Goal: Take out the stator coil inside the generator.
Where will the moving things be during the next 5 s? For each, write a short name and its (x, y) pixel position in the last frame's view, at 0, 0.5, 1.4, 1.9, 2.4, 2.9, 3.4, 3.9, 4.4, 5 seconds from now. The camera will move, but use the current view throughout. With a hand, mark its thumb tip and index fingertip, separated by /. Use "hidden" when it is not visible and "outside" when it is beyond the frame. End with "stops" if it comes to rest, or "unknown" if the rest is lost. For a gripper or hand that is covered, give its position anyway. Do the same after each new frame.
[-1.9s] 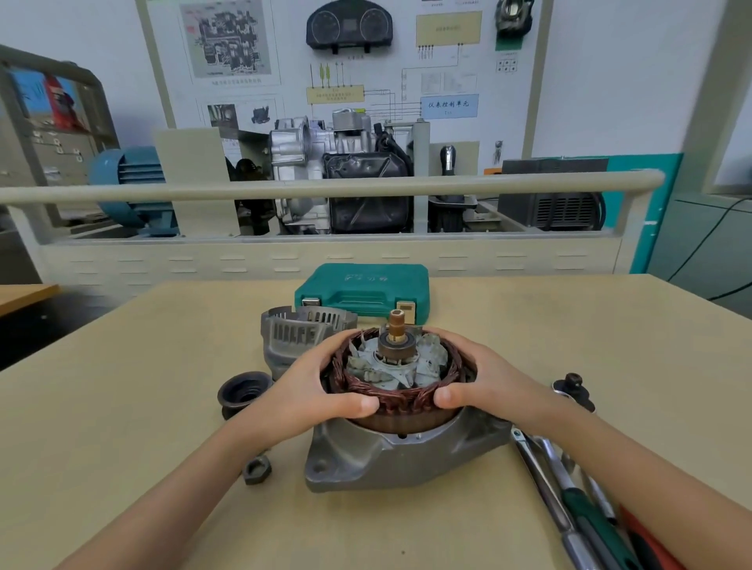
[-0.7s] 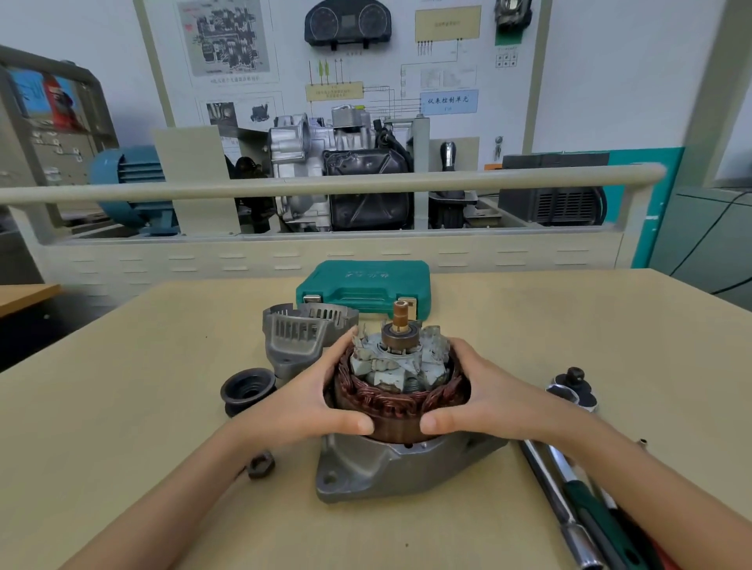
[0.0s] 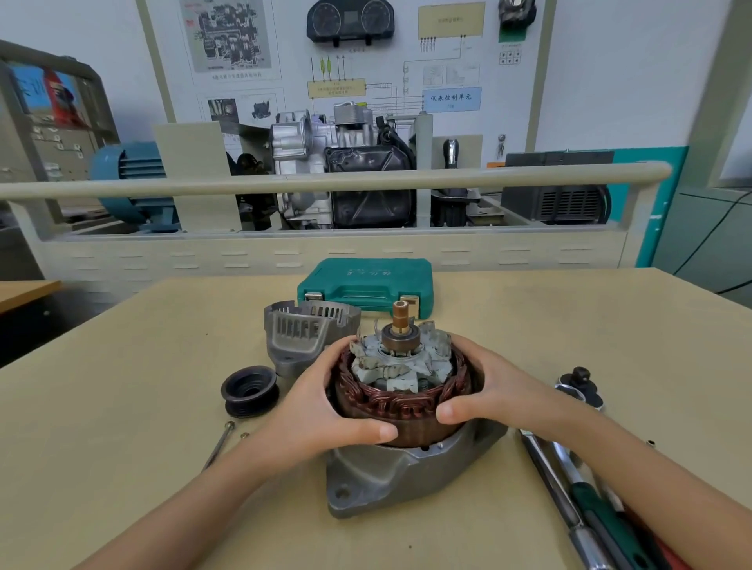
copper-wound stator coil ring: (402, 401) (403, 417) (404, 415) (406, 416) (406, 415) (407, 412) (410, 413) (404, 410) (402, 394) (410, 381)
left hand: (394, 440)/(368, 334) (382, 398)/(367, 309) (406, 394)/(379, 304) (377, 438)/(374, 341) (385, 438)/(370, 346) (391, 420)/(378, 338) (390, 433)/(376, 337) (382, 429)/(369, 347) (385, 407)/(362, 348) (403, 415)/(367, 330)
right hand: (432, 419)/(410, 341) (419, 403)/(421, 321) (413, 383)/(403, 326) (431, 444)/(416, 352) (430, 436)/(413, 351) (437, 423)/(420, 342) (449, 426)/(421, 342) (442, 411)/(422, 332) (439, 365)/(448, 304) (422, 419)/(466, 286)

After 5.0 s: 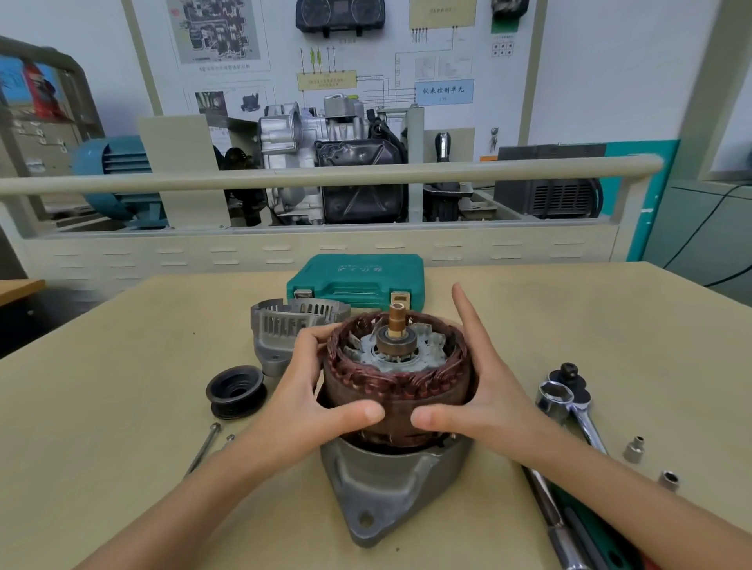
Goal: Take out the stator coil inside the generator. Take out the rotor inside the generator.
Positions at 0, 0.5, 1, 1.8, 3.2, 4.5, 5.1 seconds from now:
copper-wound stator coil ring: (397, 381) (396, 380) (389, 369) (395, 301) (402, 315) (358, 305) (358, 305)
claw-pole rotor with shaft: (397, 353) (397, 353) (397, 353) (397, 353) (397, 353) (386, 372) (384, 358)
left hand: (388, 416)/(354, 328) (392, 436)/(352, 326) (396, 425)/(347, 323) (408, 363)/(312, 238) (362, 322)/(360, 309) (395, 437)/(380, 334) (394, 411)/(375, 327)
right hand: (408, 419)/(454, 282) (399, 413)/(445, 276) (422, 386)/(418, 323) (417, 332)/(429, 254) (399, 348)/(408, 307) (390, 440)/(394, 341) (395, 417)/(397, 327)

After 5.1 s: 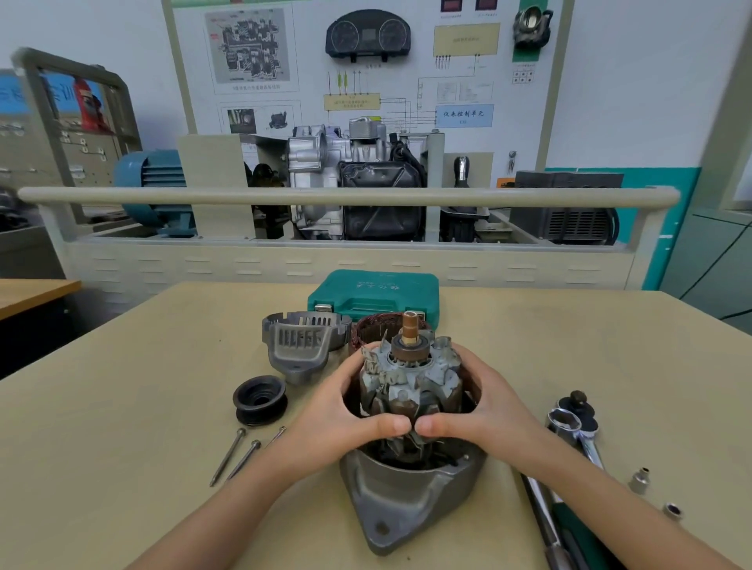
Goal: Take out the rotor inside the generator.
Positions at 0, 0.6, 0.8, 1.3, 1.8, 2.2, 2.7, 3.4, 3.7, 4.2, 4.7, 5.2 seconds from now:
claw-pole rotor with shaft: (410, 382) (408, 340) (421, 334) (452, 315) (470, 325) (476, 334) (478, 350) (470, 349) (468, 348) (461, 349) stops
large aluminium generator housing: (409, 475) (409, 475) (409, 475) (409, 475) (409, 475) (409, 475) (409, 475) (409, 475) (409, 475) (410, 449) (388, 447) (373, 442)
left hand: (411, 428)/(394, 347) (421, 382)/(399, 322) (431, 365)/(412, 310) (471, 283)/(453, 297) (487, 301)/(465, 318) (487, 307)/(470, 327) (486, 342)/(466, 329) (475, 350)/(458, 307) (466, 349)/(457, 308) (379, 384)/(356, 377) (336, 398)/(328, 418) (308, 321)/(271, 284)
right hand: (412, 434)/(415, 349) (404, 355)/(409, 304) (406, 352)/(430, 286) (452, 269)/(426, 289) (462, 280)/(447, 319) (464, 290)/(454, 329) (458, 308)/(447, 341) (459, 321)/(479, 348) (455, 320)/(484, 352) (452, 361)/(476, 367) (430, 398)/(450, 405) (455, 340)/(524, 303)

